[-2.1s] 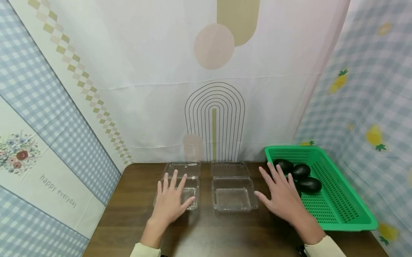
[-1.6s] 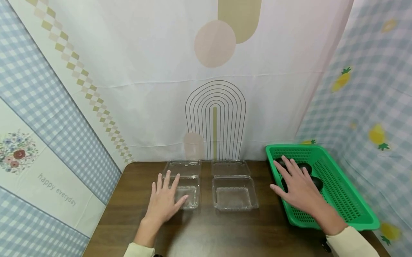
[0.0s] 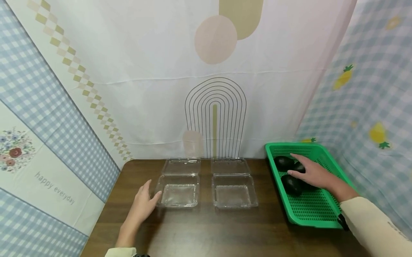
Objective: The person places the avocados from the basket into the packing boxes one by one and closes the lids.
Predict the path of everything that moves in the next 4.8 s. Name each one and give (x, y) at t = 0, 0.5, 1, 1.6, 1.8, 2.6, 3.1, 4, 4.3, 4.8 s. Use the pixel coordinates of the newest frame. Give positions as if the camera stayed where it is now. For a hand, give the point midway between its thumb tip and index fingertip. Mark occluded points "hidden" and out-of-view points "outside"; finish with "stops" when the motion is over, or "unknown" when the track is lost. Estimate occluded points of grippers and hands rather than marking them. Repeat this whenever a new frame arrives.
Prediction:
dark green avocado: (292, 185) (292, 185) (292, 185) (292, 185) (292, 185) (290, 185) (291, 185) (291, 180) (294, 175) (293, 166)
left hand: (157, 185) (157, 191) stops
right hand: (289, 163) (291, 170) (290, 172) (289, 176) (287, 177) (285, 183) (286, 183) (288, 177) (290, 172) (287, 162)

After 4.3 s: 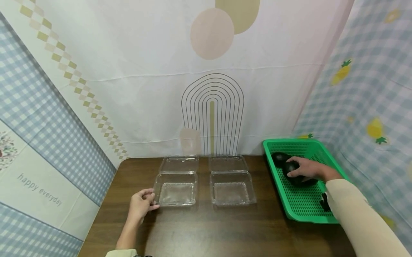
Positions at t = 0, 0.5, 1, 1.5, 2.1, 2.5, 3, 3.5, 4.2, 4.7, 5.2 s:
dark green avocado: (292, 171) (291, 163) (280, 160) (265, 162) (240, 165) (223, 166) (209, 172) (196, 177) (177, 186) (171, 189) (171, 191)
right hand: (288, 168) (285, 159) (275, 155) (260, 158) (236, 160) (219, 162) (206, 167) (193, 172) (175, 182) (169, 185) (169, 186)

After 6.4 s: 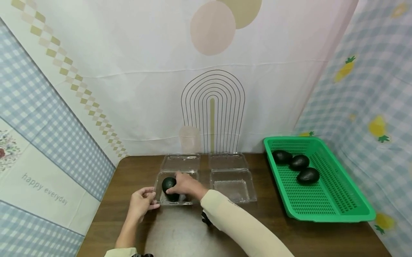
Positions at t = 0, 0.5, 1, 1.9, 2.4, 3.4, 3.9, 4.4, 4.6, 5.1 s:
right hand: (173, 183) (183, 174) (206, 175) (255, 172) (281, 168) (302, 173) (307, 175) stops

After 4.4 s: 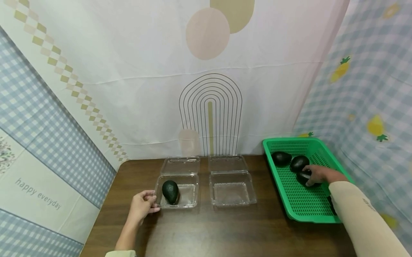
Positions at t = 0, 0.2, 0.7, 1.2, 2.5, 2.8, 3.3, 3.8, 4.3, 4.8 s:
dark green avocado: (307, 178) (307, 178) (307, 176) (305, 174) (285, 158) (274, 157) (255, 159) (236, 163) (219, 167) (205, 174)
right hand: (306, 177) (307, 176) (307, 175) (305, 173) (282, 158) (271, 157) (254, 159) (235, 162) (217, 166) (204, 175)

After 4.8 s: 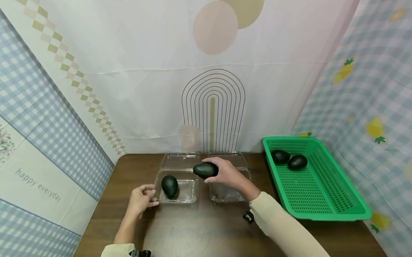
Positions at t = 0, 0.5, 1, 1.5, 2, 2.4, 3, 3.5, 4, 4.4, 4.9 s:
dark green avocado: (206, 170) (196, 172) (189, 173) (182, 177) (182, 183) (183, 186) (184, 188) (185, 188) stops
right hand: (205, 170) (195, 173) (188, 174) (183, 177) (183, 180) (182, 181) (183, 187) (183, 184) (185, 171) (193, 159) (199, 153)

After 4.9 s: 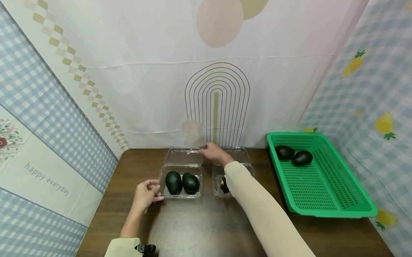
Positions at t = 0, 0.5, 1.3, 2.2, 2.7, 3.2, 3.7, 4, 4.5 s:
clear plastic clamshell box: (183, 171) (183, 171) (183, 170) (183, 167) (182, 167) (181, 170) (181, 174) (180, 178) (179, 180)
right hand: (202, 148) (201, 151) (204, 149) (203, 149) (201, 150) (201, 153) (201, 158) (201, 162) (200, 171)

